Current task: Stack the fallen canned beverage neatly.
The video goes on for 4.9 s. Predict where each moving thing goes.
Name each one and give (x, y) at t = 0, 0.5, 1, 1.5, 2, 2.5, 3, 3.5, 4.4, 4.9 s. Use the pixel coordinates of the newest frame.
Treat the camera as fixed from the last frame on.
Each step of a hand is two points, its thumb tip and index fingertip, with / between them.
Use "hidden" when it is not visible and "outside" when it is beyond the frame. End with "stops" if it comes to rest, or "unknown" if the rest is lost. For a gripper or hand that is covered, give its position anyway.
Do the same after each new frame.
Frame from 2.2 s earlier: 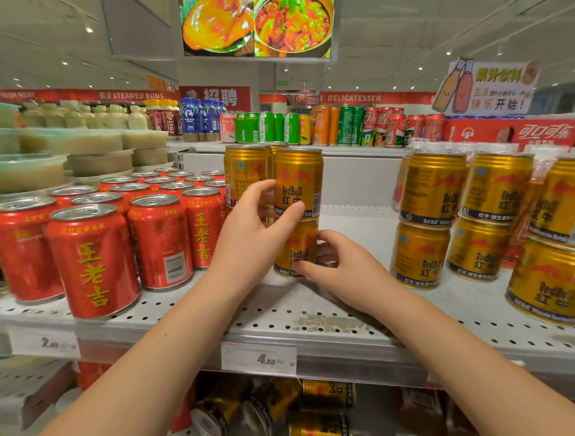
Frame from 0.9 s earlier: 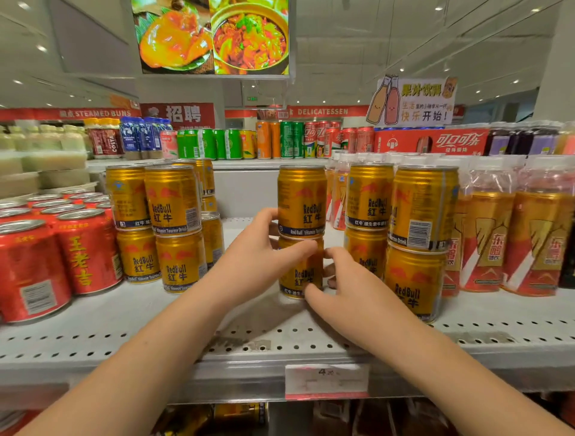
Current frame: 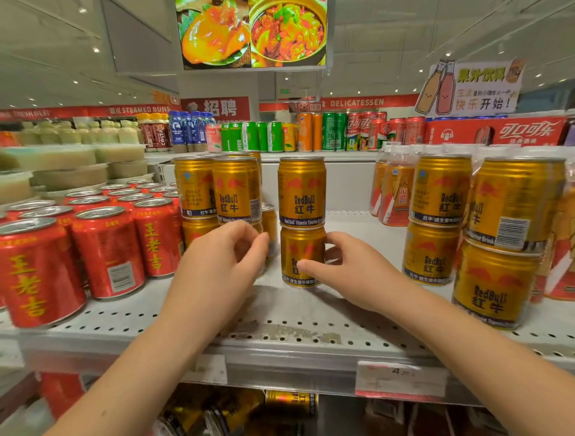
stack of two gold Red Bull cans: (302, 221) (285, 217) (282, 211) stops
stack of two gold Red Bull cans: (505, 241) (505, 241) (505, 241) (505, 241) (503, 241) (508, 244) (486, 245) (360, 227) (325, 218) (325, 224)
left hand: (268, 234)/(261, 249) (240, 258)/(230, 269) (259, 266)/(252, 277) (460, 259)/(452, 241) (562, 232)/(497, 214) (503, 223)/(474, 220) (506, 225)/(463, 201) (382, 212)/(354, 192) (275, 266)/(274, 275) (327, 242)/(332, 245)
right hand: (296, 258)/(306, 235) (276, 252)/(290, 230) (348, 260)/(345, 247) (535, 293)/(540, 257) (506, 302)/(516, 259) (512, 303)/(523, 253) (489, 308)/(488, 255) (348, 271)/(356, 240) (319, 261)/(332, 223) (426, 272)/(447, 234)

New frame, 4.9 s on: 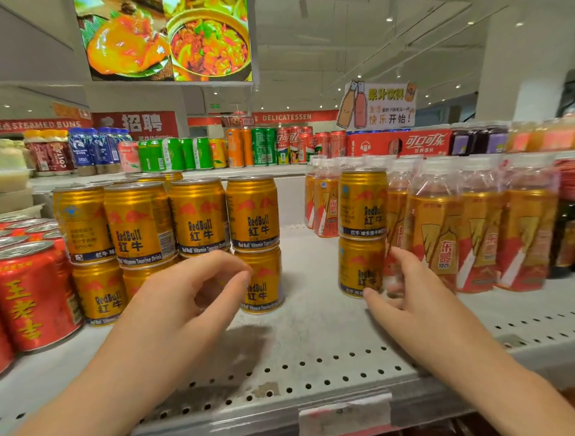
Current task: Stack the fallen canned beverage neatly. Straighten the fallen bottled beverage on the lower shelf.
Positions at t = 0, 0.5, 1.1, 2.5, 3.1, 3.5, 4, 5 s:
stack of two gold Red Bull cans: (363, 232) (353, 233) (314, 239) (308, 237) (309, 238) (305, 244) stops
left hand: (252, 277)/(259, 280) (358, 187)/(356, 159) (322, 181)/(319, 162) (185, 317)/(180, 324) (147, 312)/(152, 322) (162, 320)/(159, 325) (129, 420)/(144, 385) outside
right hand: (360, 288)/(374, 246) (338, 271)/(359, 243) (302, 280)/(316, 245) (296, 290)/(305, 247) (294, 302)/(300, 264) (306, 294)/(309, 259) (397, 400)/(385, 348) outside

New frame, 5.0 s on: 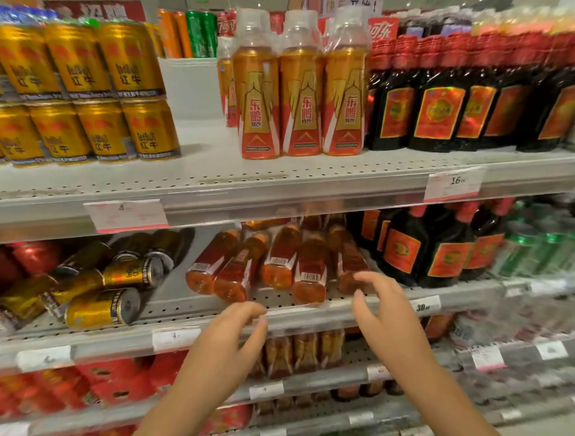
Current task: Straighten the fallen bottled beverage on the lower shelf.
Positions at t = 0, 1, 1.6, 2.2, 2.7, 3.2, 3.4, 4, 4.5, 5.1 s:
amber energy drink bottle: (348, 259) (349, 258) (359, 242) (345, 231) (338, 231) (338, 231) (338, 231) (338, 231) hidden hidden
amber energy drink bottle: (311, 268) (319, 261) (331, 241) (314, 230) (308, 228) stops
amber energy drink bottle: (282, 256) (282, 256) (282, 256) (282, 256) (282, 256) (274, 251) (268, 263) (302, 254) (354, 249) (343, 251)
amber energy drink bottle: (243, 267) (243, 267) (243, 267) (243, 267) (243, 267) (247, 258) (233, 273) (270, 260) (319, 254) (307, 254)
left hand: (267, 321)/(271, 314) (329, 259)/(306, 264) (347, 252)/(325, 234) (324, 242)/(308, 221) (289, 232)/(272, 231) (259, 269)/(239, 244) (252, 268)/(230, 274) (278, 267)/(261, 255) (328, 272)/(310, 245) (316, 273)/(304, 250)
right hand: (354, 291)/(349, 272) (344, 251)/(354, 263) (346, 262)/(360, 245) (336, 251)/(354, 227) (327, 266)/(327, 252) (266, 239)/(282, 255) (259, 256)/(280, 261) (297, 278)/(314, 246) (344, 271)/(362, 241) (331, 277)/(346, 249)

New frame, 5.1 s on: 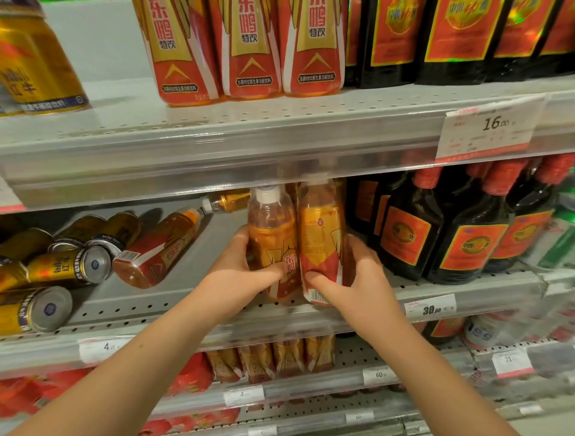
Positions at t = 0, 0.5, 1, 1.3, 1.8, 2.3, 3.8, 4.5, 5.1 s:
amber energy drink bottle: (321, 238) (327, 232) (337, 228) stops
amber energy drink bottle: (274, 243) (277, 234) (287, 228) stops
amber energy drink bottle: (162, 246) (162, 246) (162, 246) (162, 246) (162, 246) (162, 246) (157, 244) (203, 227) (197, 221)
amber energy drink bottle: (229, 201) (229, 201) (229, 201) (229, 201) (233, 200) (235, 204) (218, 237) (224, 240) (220, 245)
left hand: (287, 267)/(272, 236) (286, 256)/(275, 220) (293, 252)/(278, 229) (268, 256)/(260, 226) (213, 217)/(213, 212) (224, 222)/(224, 216) (155, 241)/(157, 234) (207, 248)/(201, 221) (207, 241)/(198, 217)
right hand: (307, 272)/(329, 234) (305, 267)/(343, 227) (310, 263)/(360, 239) (312, 275)/(347, 244) (218, 258)/(224, 228) (221, 262)/(230, 228) (201, 264)/(237, 242) (208, 276)/(242, 242) (199, 280)/(240, 244)

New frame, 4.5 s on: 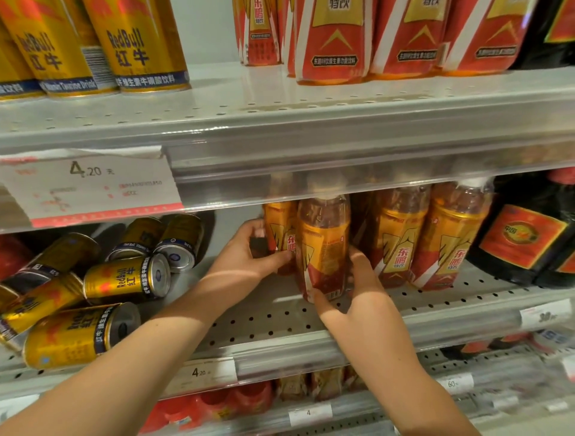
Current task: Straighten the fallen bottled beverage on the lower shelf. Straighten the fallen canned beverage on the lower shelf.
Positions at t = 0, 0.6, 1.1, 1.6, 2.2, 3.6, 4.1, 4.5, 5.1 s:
amber energy drink bottle: (281, 229) (277, 223) (258, 248) (281, 247) (321, 246) (347, 249) stops
amber energy drink bottle: (323, 245) (317, 250) (319, 236) (313, 234) stops
left hand: (291, 253)/(274, 223) (292, 245)/(275, 219) (269, 278)/(259, 238) (293, 281)/(284, 237) (337, 279)/(320, 234) (242, 365)/(244, 351) (25, 372)/(48, 354) (42, 377)/(53, 313) (53, 368)/(69, 297)
right hand: (309, 286)/(339, 246) (299, 291)/(334, 248) (301, 269)/(342, 238) (329, 268)/(341, 258) (348, 289)/(336, 248) (374, 348)/(357, 330) (179, 342)/(171, 325) (141, 310)/(141, 273) (148, 299)/(118, 249)

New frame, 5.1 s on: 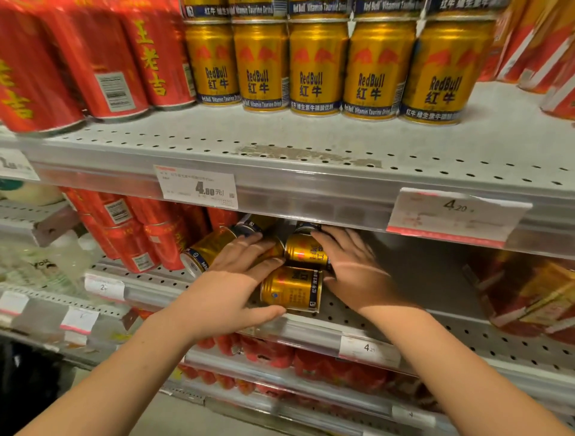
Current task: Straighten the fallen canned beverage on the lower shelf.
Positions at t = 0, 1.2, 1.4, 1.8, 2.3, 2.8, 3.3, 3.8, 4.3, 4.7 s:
gold Red Bull can: (291, 289) (353, 246) (379, 254) (420, 258) (462, 261) stops
gold Red Bull can: (306, 248) (387, 285) (389, 290) (400, 292) (434, 293) (441, 290) stops
gold Red Bull can: (317, 224) (317, 224) (317, 224) (317, 224) (317, 224) (335, 239) (327, 236) (326, 242) (319, 249) (321, 227)
gold Red Bull can: (347, 233) (347, 233) (347, 233) (347, 233) (347, 233) (347, 233) (385, 234) (358, 236) (358, 247) (363, 262)
left hand: (284, 306)/(283, 256) (356, 239)/(347, 212) (389, 241)/(375, 215) (426, 261)/(417, 230) (383, 255)/(380, 232) (336, 258)/(337, 221) (334, 245)/(316, 228) (326, 259)/(314, 229) (336, 243)/(306, 228) (331, 222)/(310, 206)
right hand: (326, 273)/(314, 228) (370, 304)/(397, 265) (373, 304)/(399, 267) (383, 305)/(408, 282) (418, 307)/(448, 291) (367, 292)/(364, 270) (382, 246)/(392, 230) (343, 246)/(369, 231) (340, 267)/(359, 255) (344, 286)/(370, 256)

